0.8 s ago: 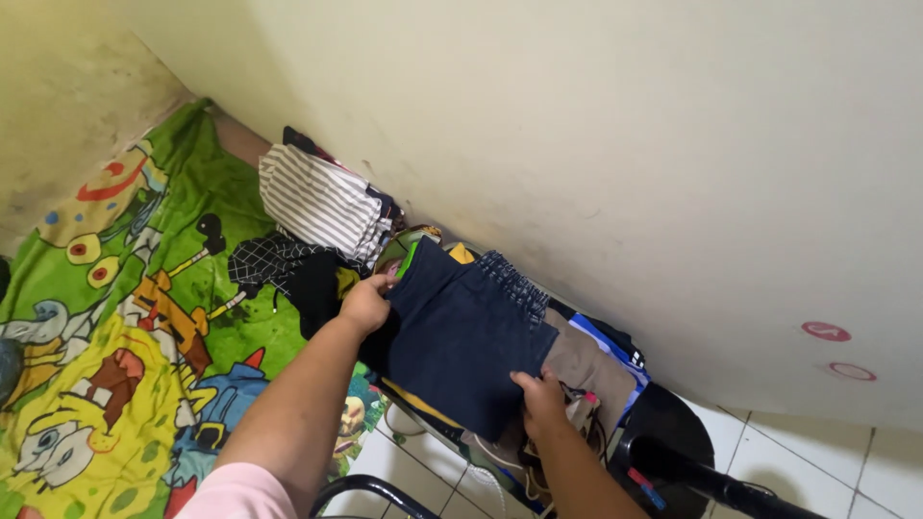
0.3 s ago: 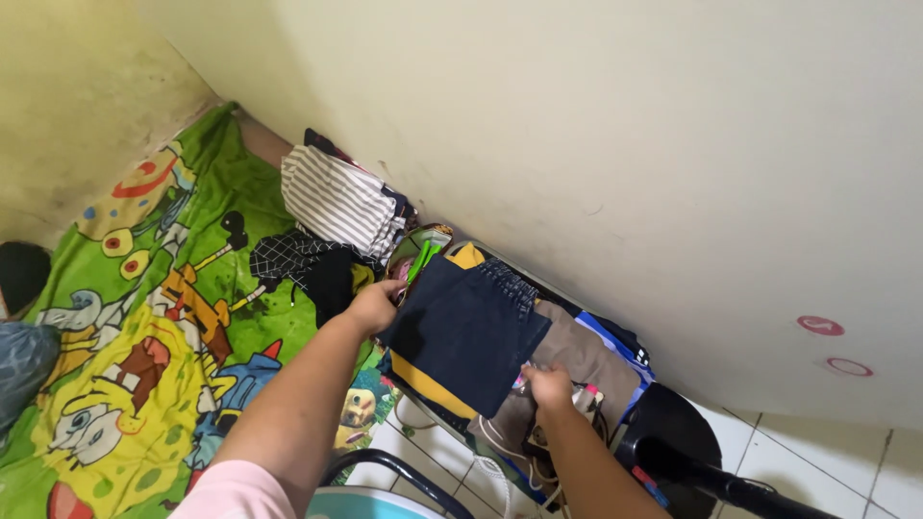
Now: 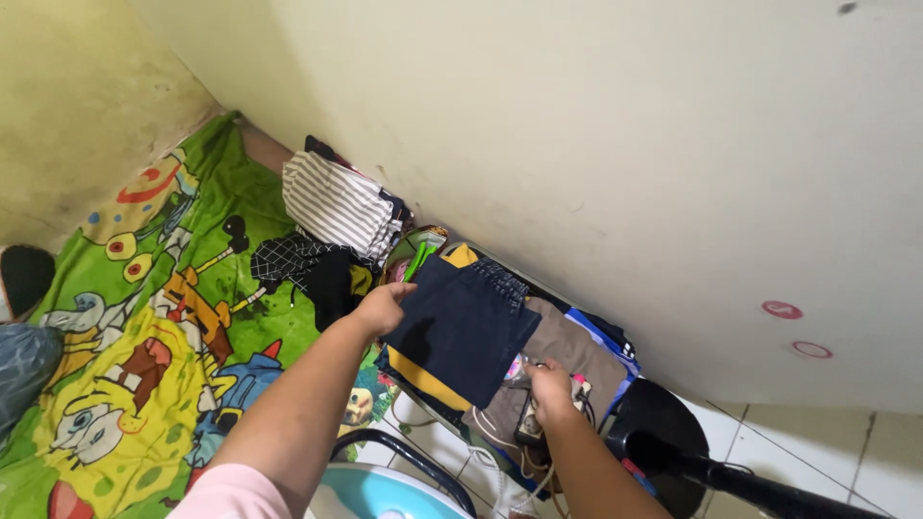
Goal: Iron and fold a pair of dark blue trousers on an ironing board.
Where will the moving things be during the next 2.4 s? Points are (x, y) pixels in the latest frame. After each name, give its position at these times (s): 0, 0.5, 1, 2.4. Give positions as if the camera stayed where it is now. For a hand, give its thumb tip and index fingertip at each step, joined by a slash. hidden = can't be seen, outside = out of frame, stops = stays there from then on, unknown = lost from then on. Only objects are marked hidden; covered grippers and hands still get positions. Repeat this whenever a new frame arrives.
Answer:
clear spray bottle with pink nozzle: (521, 372) (523, 379) (527, 379) (493, 347)
left hand: (395, 317)/(417, 289) (421, 350)/(439, 315) (412, 346)/(425, 318) (384, 353)/(390, 324)
right hand: (526, 363)/(541, 358) (552, 400)/(579, 396) (547, 374)/(564, 378) (487, 340)/(523, 335)

